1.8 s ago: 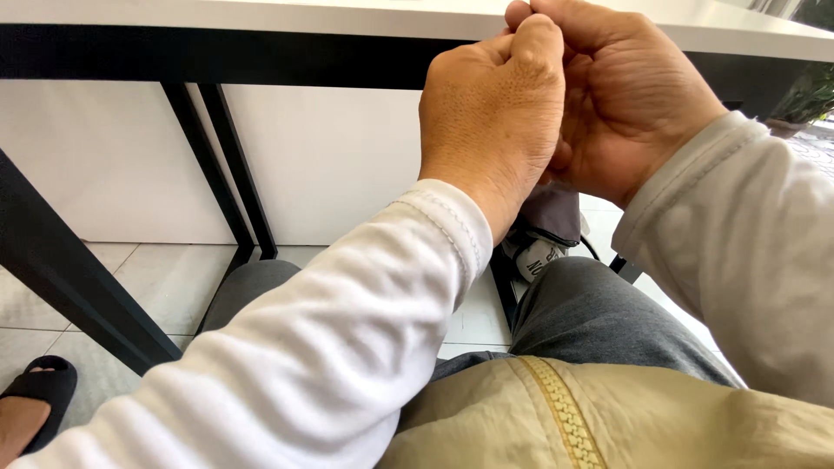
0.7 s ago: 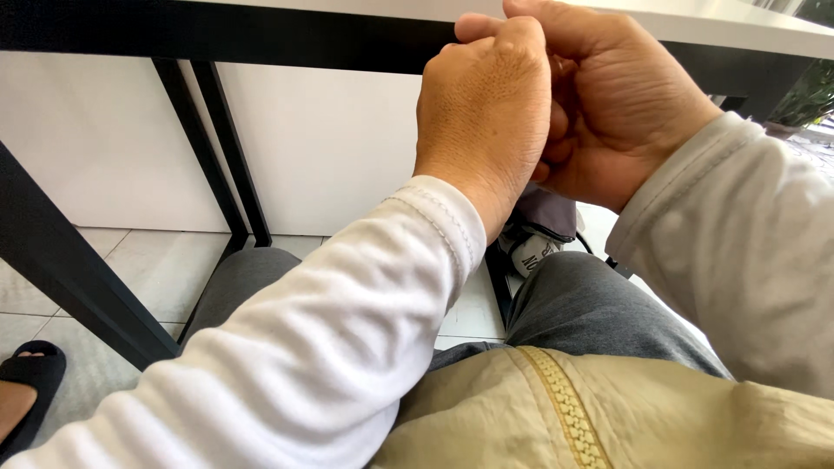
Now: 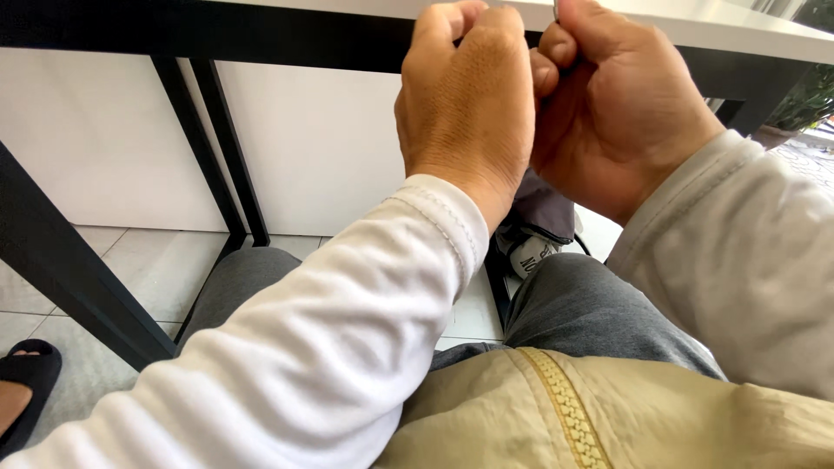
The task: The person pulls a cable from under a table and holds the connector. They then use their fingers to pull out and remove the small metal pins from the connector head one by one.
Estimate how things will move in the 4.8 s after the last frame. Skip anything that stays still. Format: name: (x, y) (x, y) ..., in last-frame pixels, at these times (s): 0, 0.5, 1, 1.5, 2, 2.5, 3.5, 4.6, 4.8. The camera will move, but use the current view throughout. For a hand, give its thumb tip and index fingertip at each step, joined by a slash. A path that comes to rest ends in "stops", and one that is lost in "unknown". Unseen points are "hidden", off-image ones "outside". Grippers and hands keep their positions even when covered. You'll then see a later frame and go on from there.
dark green cable with metal connector: (556, 10) outside (540, 7) outside outside outside outside (518, 57) (512, 67)
left hand: (494, 13)/(507, 37) (509, 8)/(533, 67) (559, 62)/(572, 119) (542, 61)/(556, 124) (554, 111)/(572, 101) (552, 72)/(559, 130) (485, 34)/(496, 79) (452, 188)/(471, 201) (457, 166)/(466, 162)
right hand: outside/(571, 45) (555, 42)/(575, 101) (540, 14)/(523, 47) (544, 19)/(531, 37) outside/(560, 25) (558, 1)/(538, 22) outside/(537, 32) (474, 156)/(464, 175) (476, 167)/(465, 173)

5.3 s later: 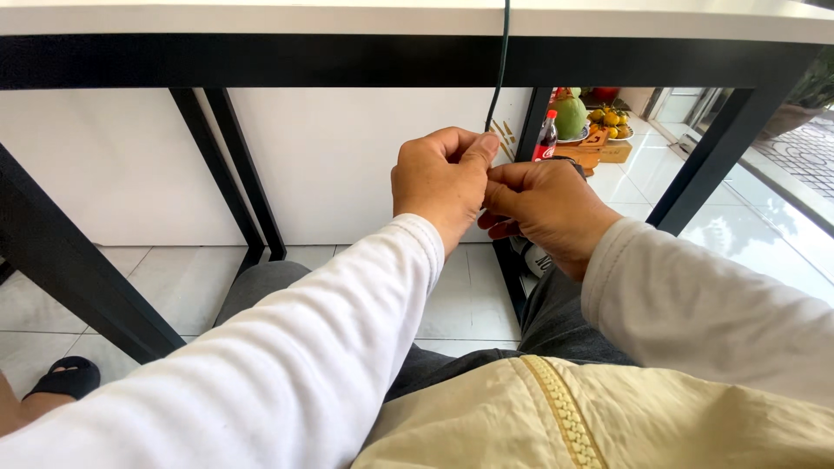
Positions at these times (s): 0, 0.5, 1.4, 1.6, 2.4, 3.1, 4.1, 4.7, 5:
dark green cable with metal connector: (500, 76) (500, 72) (502, 71) (513, 54) (508, 74) (485, 66) (498, 99) (489, 90) (486, 88)
left hand: (491, 140)/(493, 156) (484, 159)/(489, 154) (492, 155)/(494, 168) (500, 147)/(506, 190) (465, 149)/(476, 184) (494, 125)/(498, 125) (500, 61)/(505, 79) (524, 126)/(525, 138) (528, 127)/(526, 136)
right hand: (480, 189)/(470, 198) (502, 158)/(482, 141) (489, 121)/(478, 134) (502, 92)/(492, 116) (499, 133)/(481, 157) (512, 157)/(502, 170) (588, 120)/(579, 139) (597, 93)/(567, 129) (573, 107)/(555, 121)

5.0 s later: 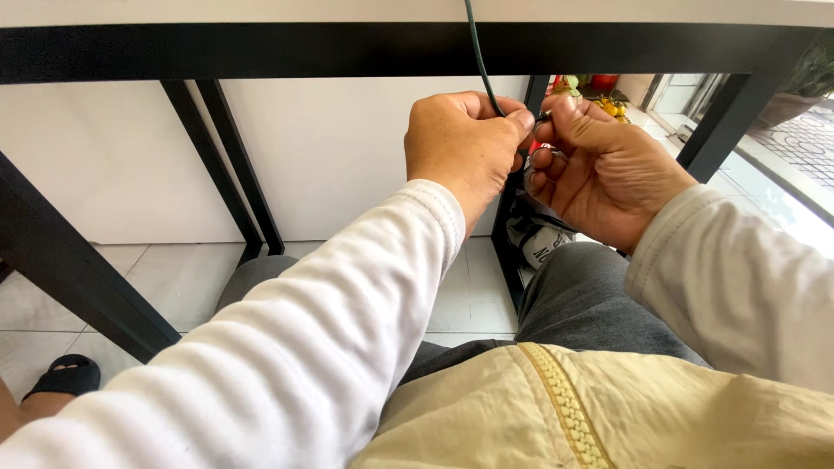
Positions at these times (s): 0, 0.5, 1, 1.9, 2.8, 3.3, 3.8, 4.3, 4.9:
dark green cable with metal connector: (483, 74) (475, 76) (465, 79) (466, 67) (500, 67) (512, 64) (511, 65) (533, 66) (534, 61)
left hand: (526, 113)/(524, 122) (508, 89)/(519, 123) (506, 127)/(505, 133) (488, 124)/(502, 144) (507, 157)/(517, 165) (506, 168)/(516, 189) (482, 184)/(498, 179) (401, 135)/(382, 137) (387, 137)/(383, 135)
right hand: (571, 92)/(553, 107) (568, 96)/(546, 114) (540, 119)/(528, 131) (514, 157)/(502, 158) (511, 112)/(486, 127) (505, 113)/(491, 140) (497, 129)/(485, 135) (535, 113)/(515, 138) (550, 119)/(536, 116)

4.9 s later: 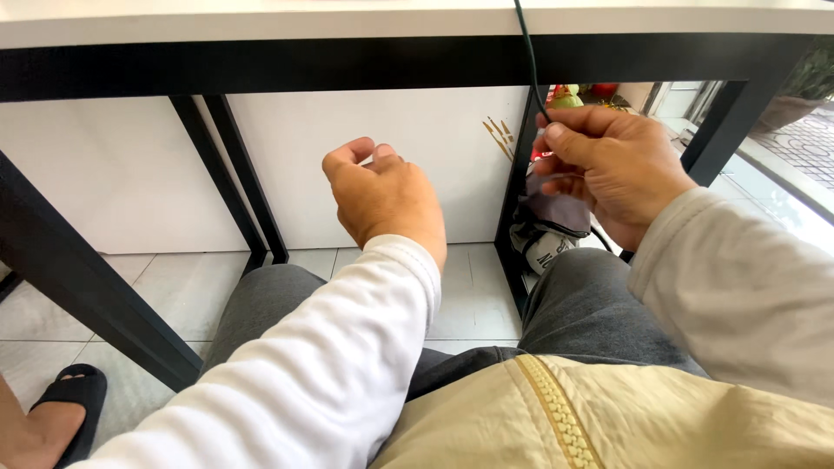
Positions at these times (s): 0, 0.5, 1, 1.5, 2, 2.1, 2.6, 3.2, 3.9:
dark green cable with metal connector: (533, 73) (468, 78) (471, 80) (516, 82) stops
left hand: (388, 150)/(384, 147) (474, 143)/(483, 157) (470, 136)/(478, 150) (503, 149)/(509, 195) (498, 164)/(506, 204) (498, 169)/(506, 204) (491, 175)/(505, 186) (486, 179)/(494, 190) (490, 162)/(492, 189)
right hand: (549, 130)/(536, 126) (481, 177)/(467, 191) (512, 138)/(492, 145) (500, 122)/(484, 131) (495, 136)/(481, 149) (492, 140)/(479, 152) (492, 136)/(484, 152) (495, 134)/(485, 148) (490, 136)/(489, 156)

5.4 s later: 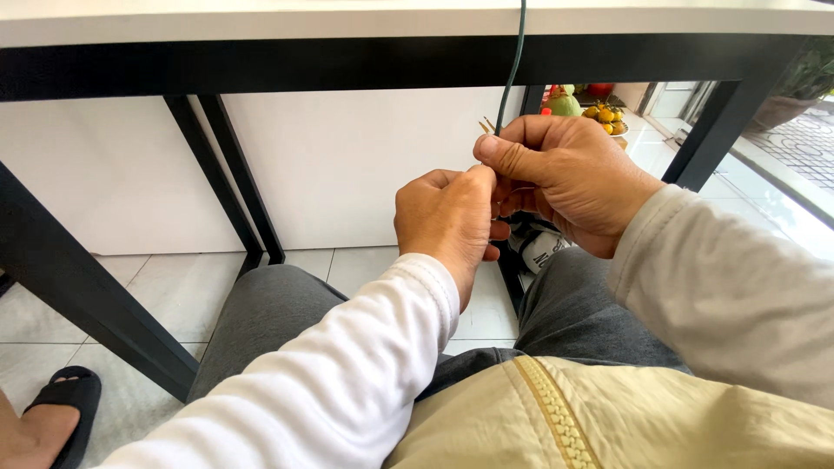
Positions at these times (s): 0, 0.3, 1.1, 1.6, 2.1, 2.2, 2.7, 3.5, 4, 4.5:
dark green cable with metal connector: (512, 76) (510, 71) (509, 55) (517, 51) (508, 54) (509, 53) (518, 36) (506, 55) (500, 68) (502, 67)
left hand: (486, 174)/(491, 192) (482, 166)/(487, 187) (472, 152)/(481, 173) (471, 154)/(477, 180) (470, 167)/(477, 188) (471, 166)/(478, 188) (475, 154)/(480, 179) stops
right hand: (487, 138)/(484, 158) (484, 135)/(482, 155) (473, 120)/(472, 145) (471, 126)/(467, 148) (468, 133)/(468, 157) (468, 134)/(468, 157) (471, 123)/(472, 149) stops

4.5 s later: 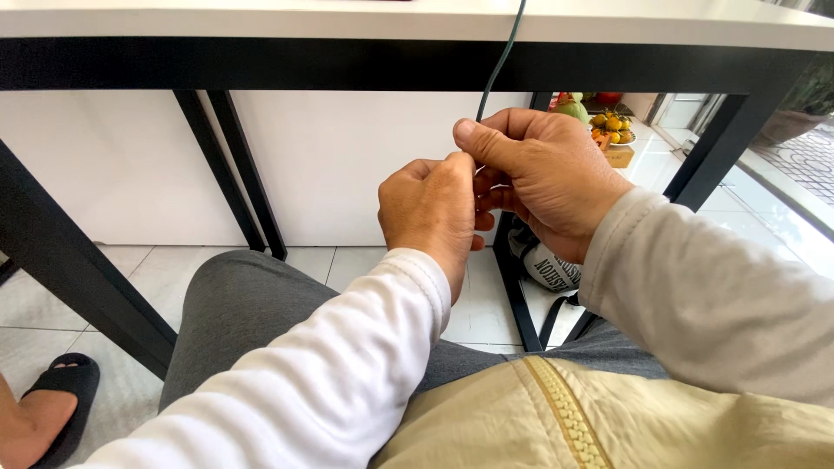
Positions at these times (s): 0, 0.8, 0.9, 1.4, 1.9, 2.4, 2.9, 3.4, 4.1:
dark green cable with metal connector: (496, 70) (501, 66) (501, 67) (503, 65) (504, 62) (512, 49) stops

